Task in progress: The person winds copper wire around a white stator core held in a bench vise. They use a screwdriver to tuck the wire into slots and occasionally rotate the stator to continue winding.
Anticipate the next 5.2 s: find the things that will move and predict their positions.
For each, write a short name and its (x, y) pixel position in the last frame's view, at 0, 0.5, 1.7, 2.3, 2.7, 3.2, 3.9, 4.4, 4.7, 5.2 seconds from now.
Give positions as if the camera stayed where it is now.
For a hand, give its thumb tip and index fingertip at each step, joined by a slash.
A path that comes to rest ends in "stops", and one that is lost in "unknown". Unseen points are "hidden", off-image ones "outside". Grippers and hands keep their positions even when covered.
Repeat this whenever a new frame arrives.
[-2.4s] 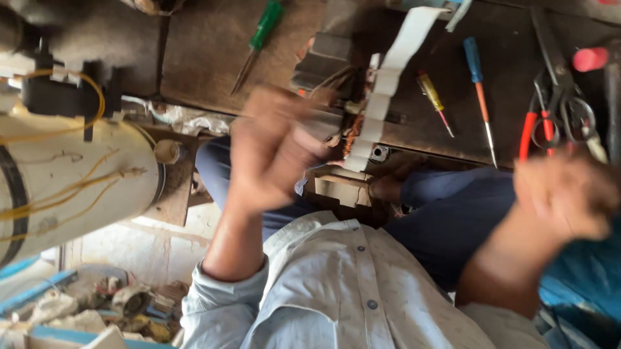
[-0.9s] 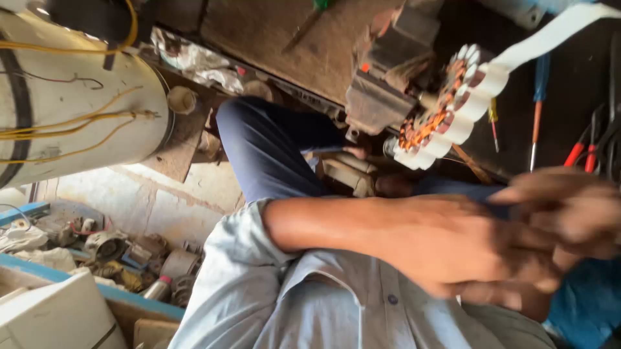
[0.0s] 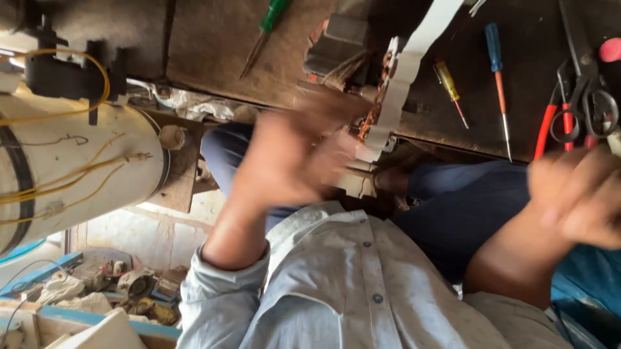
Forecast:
thin copper wire: (427, 152) (444, 156) (425, 146) (416, 146) hidden hidden hidden (419, 148) hidden hidden
left hand: (369, 133)/(374, 117) (362, 145)/(368, 123) (464, 285)/(488, 252) (482, 296)/(460, 256) (396, 213)/(386, 196) (372, 221)/(360, 173) (369, 190)/(365, 137) (443, 274)/(464, 249) (337, 136)/(333, 125) (340, 125)/(340, 118)
right hand: (559, 223)/(544, 208) (478, 188)/(470, 181) (549, 215)/(535, 204) (500, 207)/(485, 200) (556, 223)/(536, 214) (451, 203)/(436, 196) (433, 153)/(434, 139) (556, 230)/(530, 222) (425, 152)/(419, 142) (412, 144)/(412, 135)

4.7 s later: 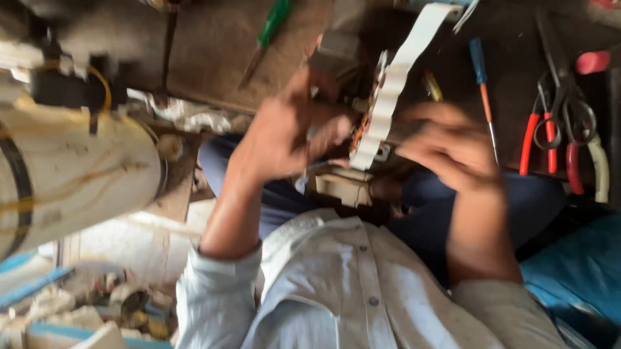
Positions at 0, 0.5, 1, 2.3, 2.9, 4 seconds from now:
thin copper wire: hidden hidden hidden (434, 168) (456, 194) hidden
left hand: (330, 144)/(326, 133) (333, 133)/(333, 126) (346, 136)/(343, 120) (337, 165)/(333, 168) (391, 234)/(413, 212) (393, 207)/(412, 131)
right hand: (415, 158)/(409, 149) (403, 151)/(403, 142) (400, 156)/(397, 147) (540, 233)/(501, 219) (560, 239)/(548, 229) (553, 227)/(542, 217)

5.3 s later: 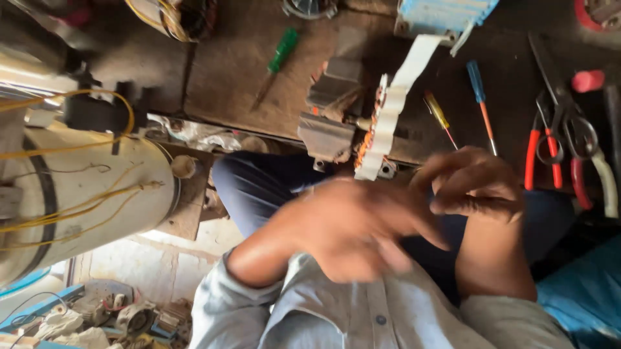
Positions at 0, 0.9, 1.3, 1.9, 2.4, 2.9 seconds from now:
thin copper wire: (408, 166) (448, 198) hidden hidden hidden hidden
left hand: (391, 236)/(411, 221) (404, 216)/(404, 191) (340, 150)/(344, 133) (342, 146)/(352, 113) (352, 142)/(350, 138) (342, 144)/(340, 138)
right hand: (457, 208)/(447, 208) (556, 238)/(543, 238) (445, 184)/(437, 169) (482, 195)/(466, 180) (419, 177)/(414, 165) (398, 170)/(396, 160)

